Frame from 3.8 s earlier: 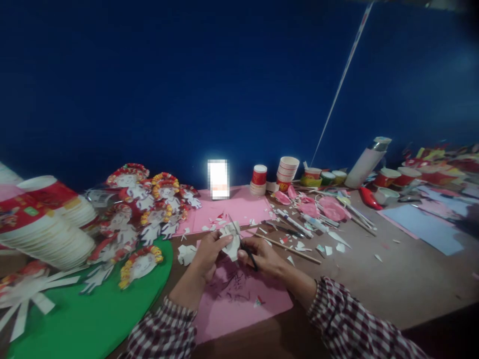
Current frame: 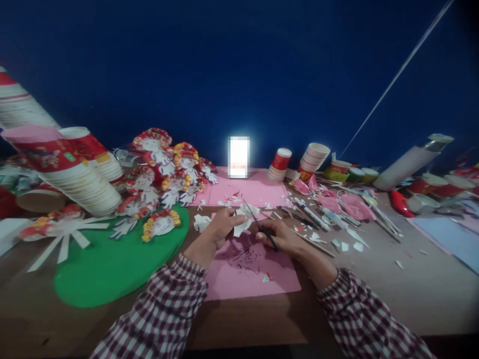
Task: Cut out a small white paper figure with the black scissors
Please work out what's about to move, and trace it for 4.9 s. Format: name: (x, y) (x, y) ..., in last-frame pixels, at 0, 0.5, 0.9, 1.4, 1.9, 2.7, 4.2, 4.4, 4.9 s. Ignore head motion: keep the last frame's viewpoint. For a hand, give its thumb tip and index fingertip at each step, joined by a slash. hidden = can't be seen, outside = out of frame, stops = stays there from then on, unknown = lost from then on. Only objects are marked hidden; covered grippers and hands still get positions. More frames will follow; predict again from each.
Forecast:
left hand: (250, 218)/(249, 217) (249, 220)/(247, 219) (249, 222)/(245, 221) stops
right hand: (256, 236)/(256, 240) (257, 240)/(257, 241) (257, 242)/(255, 241) stops

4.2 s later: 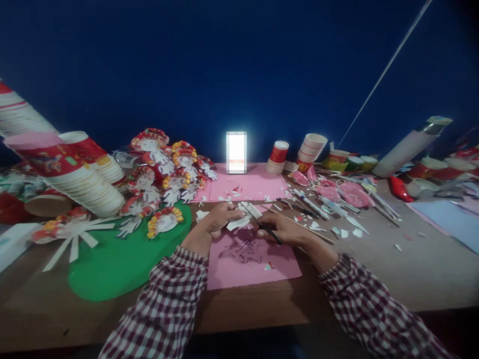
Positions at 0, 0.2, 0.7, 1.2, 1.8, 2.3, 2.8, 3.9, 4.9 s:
black scissors: (260, 224) (260, 224) (261, 224) (261, 224) (260, 219) (261, 223) (260, 224) (259, 217) (259, 214)
left hand: (248, 215)/(243, 216) (248, 216)/(244, 216) (248, 215)/(244, 216) (249, 213)/(245, 213) (251, 211)/(249, 212) (251, 213)/(246, 214) (250, 213)/(245, 214) (252, 208)/(250, 211) (254, 206)/(252, 207)
right hand: (257, 236)/(259, 236) (256, 235)/(259, 236) (257, 235)/(260, 236) (257, 234)/(260, 235) (260, 230)/(257, 232) (257, 234)/(258, 234) (255, 234)/(260, 234) (259, 223)/(257, 231) (257, 220)/(256, 229)

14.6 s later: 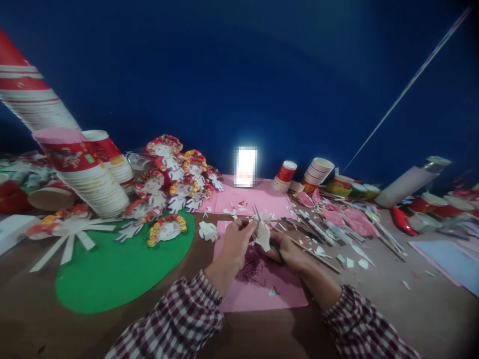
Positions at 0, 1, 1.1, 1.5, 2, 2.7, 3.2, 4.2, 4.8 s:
right hand: (259, 253)/(257, 247) (258, 251)/(257, 248) (259, 251)/(257, 248) (257, 250)/(257, 247) (256, 248)/(262, 249) stops

